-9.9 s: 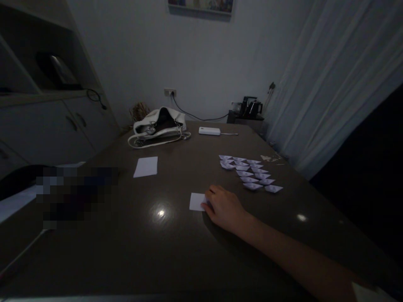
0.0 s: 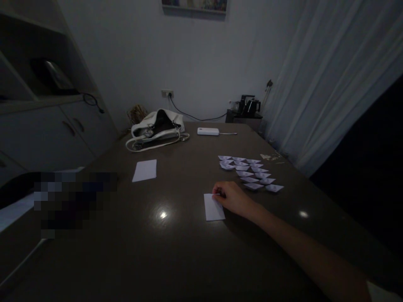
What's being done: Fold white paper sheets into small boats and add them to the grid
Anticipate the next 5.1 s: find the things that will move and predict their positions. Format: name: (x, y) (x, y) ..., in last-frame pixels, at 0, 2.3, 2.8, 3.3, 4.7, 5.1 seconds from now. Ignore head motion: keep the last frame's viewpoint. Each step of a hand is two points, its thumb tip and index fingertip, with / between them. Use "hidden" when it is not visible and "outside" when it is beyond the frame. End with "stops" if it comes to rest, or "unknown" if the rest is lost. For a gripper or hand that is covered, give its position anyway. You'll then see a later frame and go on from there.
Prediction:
folded white paper sheet: (214, 207) (214, 207) (214, 207) (214, 207) (205, 191) (207, 196)
right hand: (216, 196)/(213, 197) (216, 196)/(213, 196) (215, 196)/(213, 196) (214, 195)/(212, 196) (215, 187)/(208, 189) (210, 187)/(206, 186)

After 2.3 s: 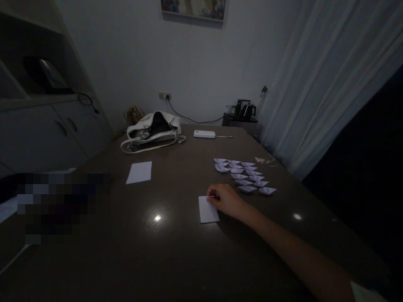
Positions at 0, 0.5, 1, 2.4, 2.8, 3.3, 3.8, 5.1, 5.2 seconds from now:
folded white paper sheet: (208, 210) (208, 210) (208, 210) (200, 193) (201, 199) (201, 198) (201, 198) (198, 197) (196, 195)
right hand: (211, 199)/(208, 199) (210, 199)/(207, 199) (209, 198)/(207, 198) (210, 190)/(203, 191) (205, 189)/(201, 188) (200, 193)/(200, 195) (202, 189)/(202, 190) (199, 192)/(205, 206) (198, 194)/(203, 207)

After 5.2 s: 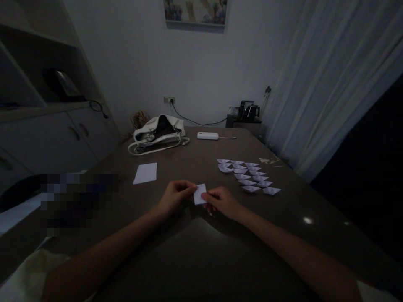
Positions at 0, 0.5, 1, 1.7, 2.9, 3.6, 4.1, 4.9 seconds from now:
folded white paper sheet: (200, 195) (200, 193) (204, 196) (204, 196) (203, 197) (207, 192) (200, 197) (203, 200)
left hand: (199, 188)/(197, 192) (198, 186)/(197, 191) (199, 189)/(197, 192) (199, 189)/(198, 192) (200, 190)/(197, 194) (201, 195)/(203, 187) (199, 190)/(201, 189) (197, 197)/(193, 197)
right hand: (201, 193)/(207, 206) (200, 198)/(204, 207) (205, 189)/(209, 199) (208, 189)/(208, 192) (205, 190)/(206, 193) (209, 185)/(209, 188) (204, 193)/(206, 194) (208, 198)/(207, 192)

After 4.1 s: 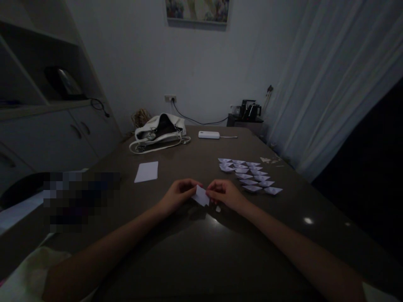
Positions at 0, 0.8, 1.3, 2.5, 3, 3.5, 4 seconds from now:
folded white paper sheet: (201, 196) (204, 199) (204, 201) stops
left hand: (201, 189)/(202, 188) (198, 196)/(194, 196) (198, 197)/(200, 194) (201, 202)/(206, 202) stops
right hand: (205, 192)/(207, 193) (209, 197)/(208, 191) stops

